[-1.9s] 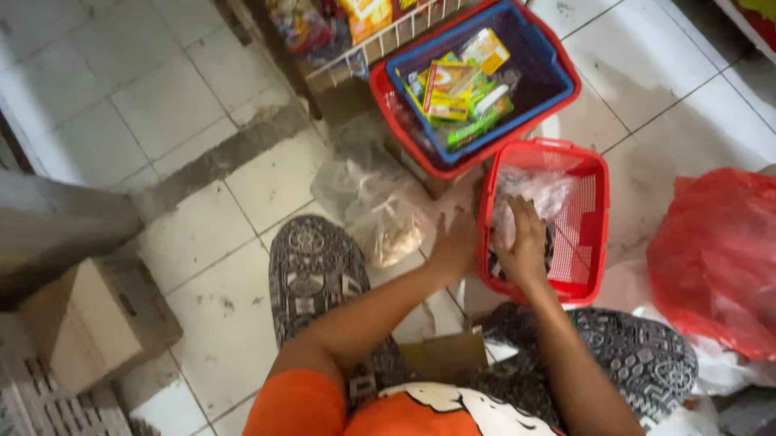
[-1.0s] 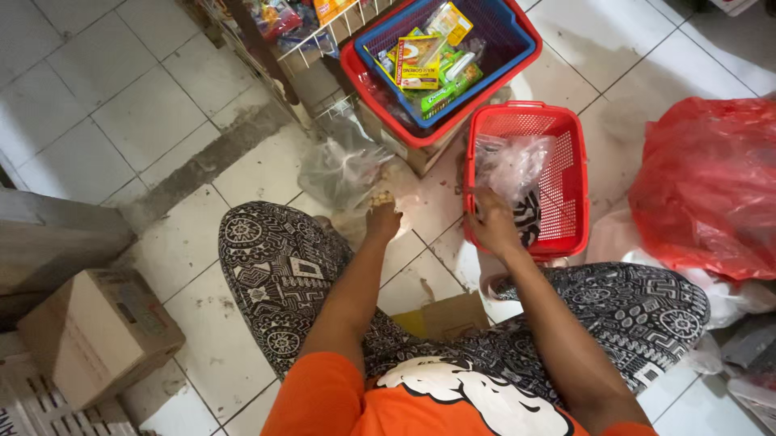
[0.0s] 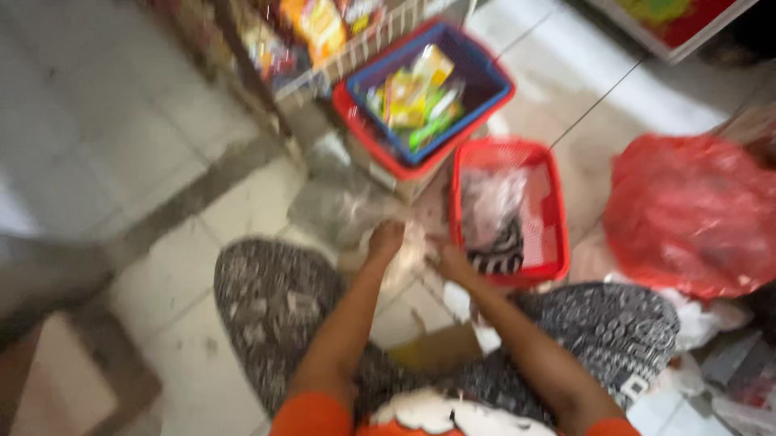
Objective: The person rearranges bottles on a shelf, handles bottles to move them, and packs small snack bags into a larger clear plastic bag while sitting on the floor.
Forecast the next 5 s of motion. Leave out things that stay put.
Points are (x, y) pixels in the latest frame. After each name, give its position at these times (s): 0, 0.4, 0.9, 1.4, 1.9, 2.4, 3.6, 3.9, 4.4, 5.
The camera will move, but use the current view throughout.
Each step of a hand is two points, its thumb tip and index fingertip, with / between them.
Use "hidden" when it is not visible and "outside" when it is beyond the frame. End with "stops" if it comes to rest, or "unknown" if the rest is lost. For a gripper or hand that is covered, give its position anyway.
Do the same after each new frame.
thin translucent bag of snack packs: (395, 248) (395, 238) (390, 241) (413, 254) (412, 247) (409, 235) (404, 236) (403, 237) (403, 237) (398, 227)
knotted grayish clear plastic bag: (333, 206) (339, 181) (340, 198) (340, 207) (338, 198) (344, 192) stops
left hand: (406, 220)/(401, 223) (372, 192)/(361, 160) (355, 187)/(341, 172) (350, 184)/(347, 181) (378, 200)/(352, 184) (417, 227)/(410, 216) (415, 228)/(415, 219) (414, 229)/(414, 219) (405, 248)/(405, 243) (403, 255)/(407, 253)
right hand: (422, 256)/(425, 232) (414, 224)/(401, 200) (419, 220)/(417, 221) (441, 225)/(441, 228) (439, 229)/(439, 218) (437, 214)/(433, 207) (427, 227)/(425, 214) (426, 222)/(423, 222) (422, 229)/(427, 231) (413, 244)/(403, 231)

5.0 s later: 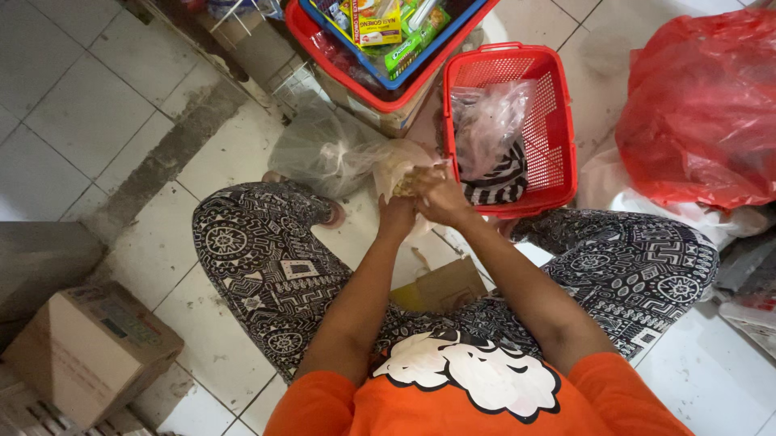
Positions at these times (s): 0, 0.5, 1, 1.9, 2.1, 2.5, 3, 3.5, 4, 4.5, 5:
thin translucent bag of snack packs: (406, 182) (411, 188) (407, 185) (418, 192) (417, 198) (412, 191) (418, 191) (430, 194) (425, 198) (427, 199) (427, 209)
left hand: (413, 210)/(418, 208) (411, 206)/(413, 202) (408, 211)/(412, 213) (400, 205)/(409, 203) (401, 203)/(407, 202) (403, 201)/(406, 201) (407, 200)/(414, 197) (420, 233)/(423, 235) (459, 243)/(445, 231) (450, 273)/(432, 265) (412, 228)/(403, 205)
right hand: (422, 200)/(410, 186) (429, 208)/(428, 208) (418, 204)/(421, 202) (414, 192)/(418, 194) (421, 194)/(426, 186) (418, 197)/(422, 192) (413, 199)/(420, 196) (475, 128)/(475, 130) (438, 164)/(449, 167) (464, 105)/(469, 113) (439, 217)/(438, 208)

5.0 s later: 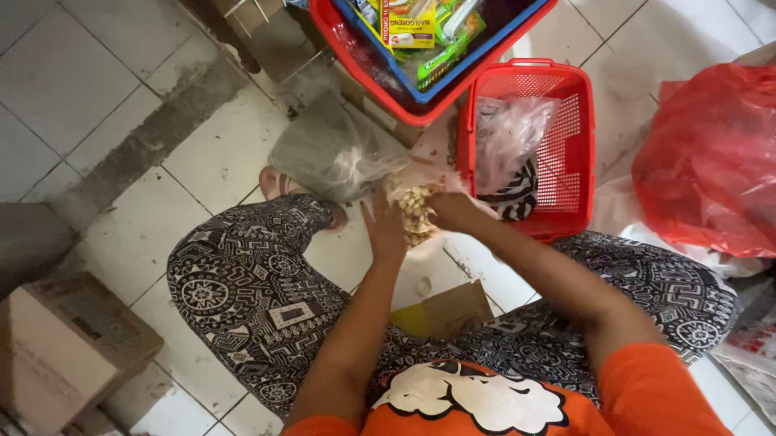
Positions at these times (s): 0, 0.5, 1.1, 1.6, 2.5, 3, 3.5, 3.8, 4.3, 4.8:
thin translucent bag of snack packs: (420, 208) (409, 204) (423, 194) (432, 211) (408, 206) (365, 186) (298, 118) (283, 108) (265, 98) (272, 116)
clear pack of pale round nuts: (416, 208) (403, 208) (458, 255) (733, 240) outside outside outside outside (712, 239) (746, 243)
left hand: (403, 227)/(396, 202) (391, 226)/(386, 192) (381, 190)/(371, 183) (452, 259)/(417, 197) (397, 199)/(395, 192) (353, 167)/(357, 162) (271, 96)/(274, 86) (303, 111)/(291, 93) (330, 110)/(299, 77) (438, 191)/(450, 164)
right hand: (431, 217)/(431, 208) (393, 234)/(395, 194) (465, 254)/(462, 227) (688, 244)/(674, 202) (764, 254)/(728, 202) (739, 236)/(697, 185) (711, 246)/(678, 206) (694, 236)/(659, 205) (667, 214)/(634, 179) (679, 212)/(642, 182)

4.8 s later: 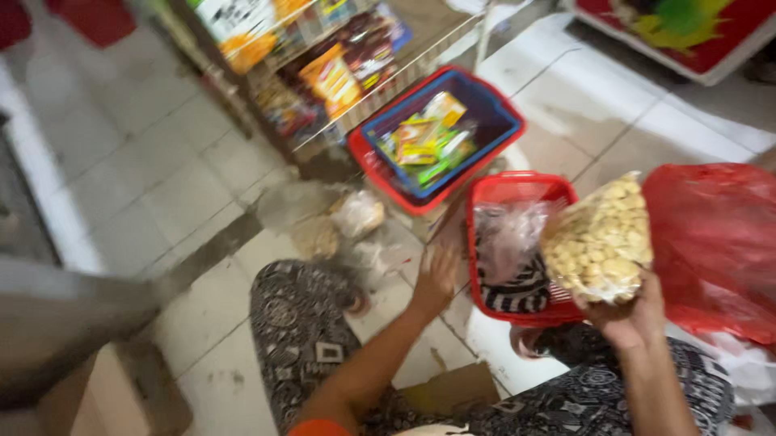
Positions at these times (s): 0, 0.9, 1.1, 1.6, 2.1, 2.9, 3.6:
small red plastic basket: (524, 248) (479, 248) (459, 257) (453, 280) stops
clear pack of pale round nuts: (599, 242) (598, 243) (593, 239) (561, 244) (511, 254) (486, 247) (485, 252)
left hand: (450, 269)/(456, 246) (422, 267)/(423, 256) (391, 260)/(391, 245) (401, 277)/(399, 258) (457, 283)/(447, 245) (454, 269)/(457, 238) (457, 271)/(456, 236)
right hand: (638, 260)/(607, 242) (634, 268)/(604, 250) (627, 264)/(598, 247) (592, 262)/(564, 252) (537, 264)/(522, 257) (504, 254)/(496, 249) (506, 255)/(492, 254)

